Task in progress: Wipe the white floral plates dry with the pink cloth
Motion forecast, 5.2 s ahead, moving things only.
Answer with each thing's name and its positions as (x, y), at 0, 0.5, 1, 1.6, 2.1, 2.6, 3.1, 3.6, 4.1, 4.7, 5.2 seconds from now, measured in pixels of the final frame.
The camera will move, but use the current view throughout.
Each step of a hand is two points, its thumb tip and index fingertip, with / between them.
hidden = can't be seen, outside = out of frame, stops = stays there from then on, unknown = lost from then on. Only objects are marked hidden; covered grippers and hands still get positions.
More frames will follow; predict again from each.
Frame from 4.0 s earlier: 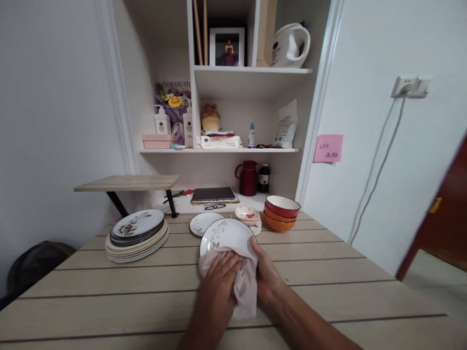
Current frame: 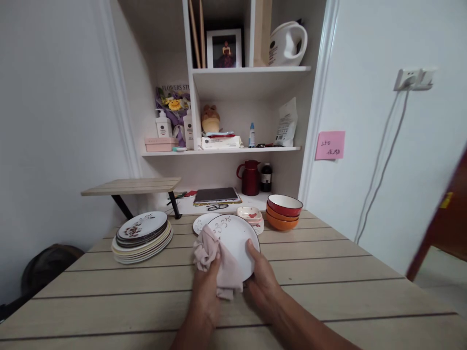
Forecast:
white floral plate: (231, 249) (242, 242) (235, 242) (230, 240) (247, 266) (238, 241) (241, 250) (238, 252) (234, 237) (246, 253) (236, 237)
pink cloth: (218, 262) (233, 254) (233, 262) (230, 263) (233, 276) (235, 262) (228, 260) (223, 260) (227, 259) (230, 261) (230, 257)
left hand: (221, 251)/(213, 245) (213, 245)/(205, 235) (225, 242)/(227, 238) (219, 241)/(221, 238) (237, 257)/(234, 261) (227, 243)/(224, 233) (231, 260)/(228, 247) (225, 249)/(224, 242) (225, 246)/(218, 236) (232, 255)/(226, 249) (227, 243)/(222, 233)
right hand: (246, 239)/(237, 239) (257, 233)/(242, 235) (250, 235)/(237, 235) (245, 239)/(241, 227) (248, 243)/(245, 246) (257, 230)/(256, 224) (248, 241)/(249, 219) (250, 238)/(249, 230) (248, 234)/(243, 228) (251, 240)/(248, 235) (248, 236)/(238, 236)

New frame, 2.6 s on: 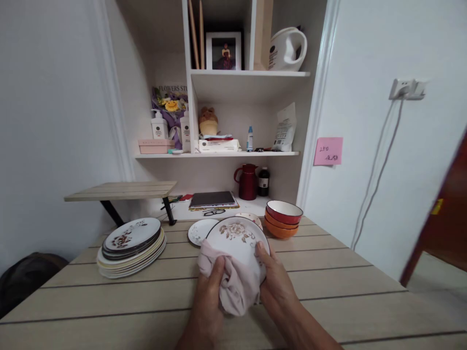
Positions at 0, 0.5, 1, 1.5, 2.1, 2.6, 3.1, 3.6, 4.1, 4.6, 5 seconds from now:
white floral plate: (237, 254) (240, 264) (237, 267) (233, 249) (246, 269) (235, 249) (243, 263) (236, 267) (230, 259) (234, 273) (241, 251)
pink cloth: (233, 278) (226, 275) (221, 277) (225, 274) (228, 277) (228, 272) (228, 274) (219, 273) (219, 274) (216, 275) (236, 274)
left hand: (225, 257)/(222, 245) (230, 276)/(226, 260) (223, 264)/(222, 255) (224, 260)/(215, 248) (230, 270)/(224, 262) (225, 257)/(219, 245) (230, 274)/(226, 265) (218, 260)/(210, 246) (220, 260)/(211, 246) (213, 260)/(205, 245) (230, 262)/(222, 253)
right hand: (257, 242)/(256, 234) (249, 254)/(249, 229) (250, 251)/(249, 242) (248, 247)/(243, 238) (251, 254)/(248, 248) (248, 248)/(237, 247) (253, 252)/(250, 244) (251, 249)/(247, 238) (246, 252)/(242, 236) (248, 251)/(237, 245) (256, 243)/(246, 241)

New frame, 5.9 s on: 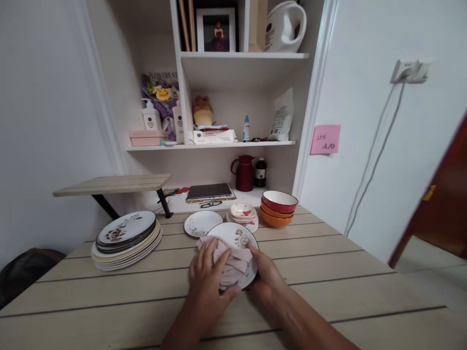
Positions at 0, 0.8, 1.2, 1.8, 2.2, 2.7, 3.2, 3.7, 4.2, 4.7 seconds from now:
white floral plate: (231, 256) (217, 270) (230, 254) (217, 280) (222, 261) (231, 255) (220, 269) (215, 274) (224, 262) (217, 273)
pink cloth: (227, 260) (223, 250) (244, 272) (212, 254) (238, 272) (227, 267) (220, 263) (235, 271) (227, 269) (214, 264)
left hand: (231, 287)/(231, 253) (231, 268)/(222, 244) (245, 292)/(242, 253) (208, 266)/(215, 253) (234, 282)/(243, 267) (220, 274)/(226, 260) (218, 271)/(217, 247) (228, 280)/(233, 254) (225, 278)/(223, 255) (213, 272)/(207, 251)
right hand: (243, 243)/(232, 246) (237, 244)/(220, 248) (247, 236)/(232, 241) (231, 248)/(217, 254) (238, 244)/(226, 251) (246, 241)/(234, 243) (234, 248)/(221, 249) (230, 251)/(218, 257) (239, 245)/(225, 248) (232, 249)/(219, 251)

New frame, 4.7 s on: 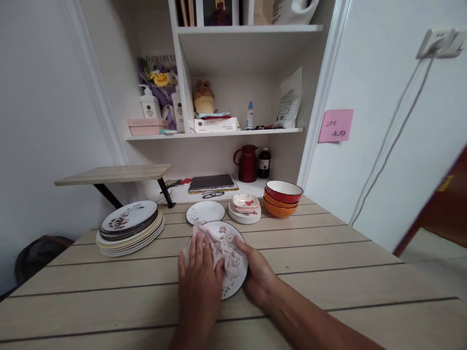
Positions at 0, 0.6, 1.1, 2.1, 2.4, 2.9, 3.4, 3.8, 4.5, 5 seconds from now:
white floral plate: (217, 261) (212, 267) (219, 256) (213, 265) (230, 241) (214, 262) (224, 251) (218, 256) (219, 256) (231, 239)
pink cloth: (215, 252) (232, 259) (223, 258) (206, 250) (217, 250) (213, 252) (217, 251) (214, 241) (215, 251) (231, 259)
left hand: (213, 260)/(207, 240) (226, 265)/(232, 241) (220, 264)/(219, 242) (235, 267)/(230, 240) (235, 268)/(245, 269) (235, 272)/(243, 281) (222, 261)/(221, 242) (212, 257)/(215, 239) (212, 256)/(216, 234) (221, 262)/(236, 251)
right hand: (233, 238)/(220, 240) (230, 239)/(217, 245) (236, 237)/(222, 239) (231, 241)/(216, 246) (247, 227)/(234, 230) (232, 237)/(215, 249) (239, 233)/(224, 235) (234, 236)/(220, 238) (235, 234)/(220, 237) (248, 225)/(233, 227)

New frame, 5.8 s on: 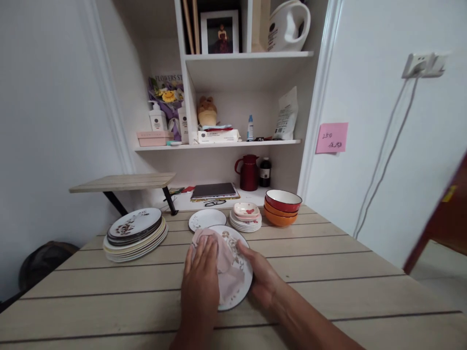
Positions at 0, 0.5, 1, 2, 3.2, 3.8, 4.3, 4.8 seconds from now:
white floral plate: (220, 268) (234, 248) (213, 277) (223, 263) (213, 294) (217, 278) (218, 274) (229, 257)
pink cloth: (220, 262) (233, 271) (227, 269) (230, 273) (222, 269) (228, 270) (224, 266) (234, 259)
left hand: (210, 263)/(218, 243) (235, 275)/(246, 266) (232, 272)/(230, 247) (237, 275)/(237, 251) (218, 265)/(220, 261) (222, 267)/(223, 258) (216, 264)/(217, 257) (220, 278)/(233, 252)
right hand: (234, 242)/(222, 246) (248, 234)/(236, 238) (230, 248)/(214, 252) (237, 241)/(225, 247) (225, 255)/(215, 265) (230, 251)/(219, 256) (232, 247)/(220, 253) (243, 237)/(231, 241)

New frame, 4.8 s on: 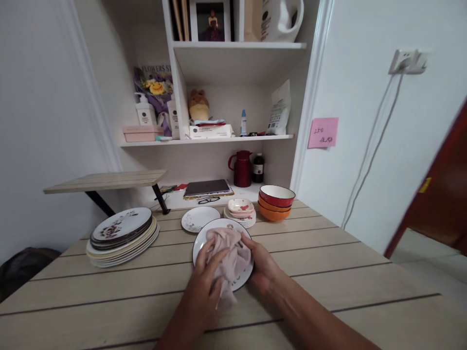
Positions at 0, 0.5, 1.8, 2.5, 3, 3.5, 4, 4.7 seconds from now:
white floral plate: (223, 256) (214, 275) (227, 251) (225, 255) (221, 261) (217, 286) (219, 282) (227, 248)
pink cloth: (229, 258) (212, 262) (218, 256) (218, 256) (237, 265) (201, 253) (202, 259) hidden
left hand: (214, 278)/(228, 250) (207, 265)/(206, 264) (211, 268)/(221, 252) (215, 265)/(220, 253) (234, 278)/(242, 266) (201, 256)/(198, 247) (196, 253)/(193, 254) unknown
right hand: (238, 234)/(225, 239) (226, 246)/(215, 252) (244, 226)/(228, 232) (242, 229)/(225, 237) (237, 233)/(225, 243) (224, 249)/(214, 260) (225, 246)/(217, 252) (239, 237)/(234, 237)

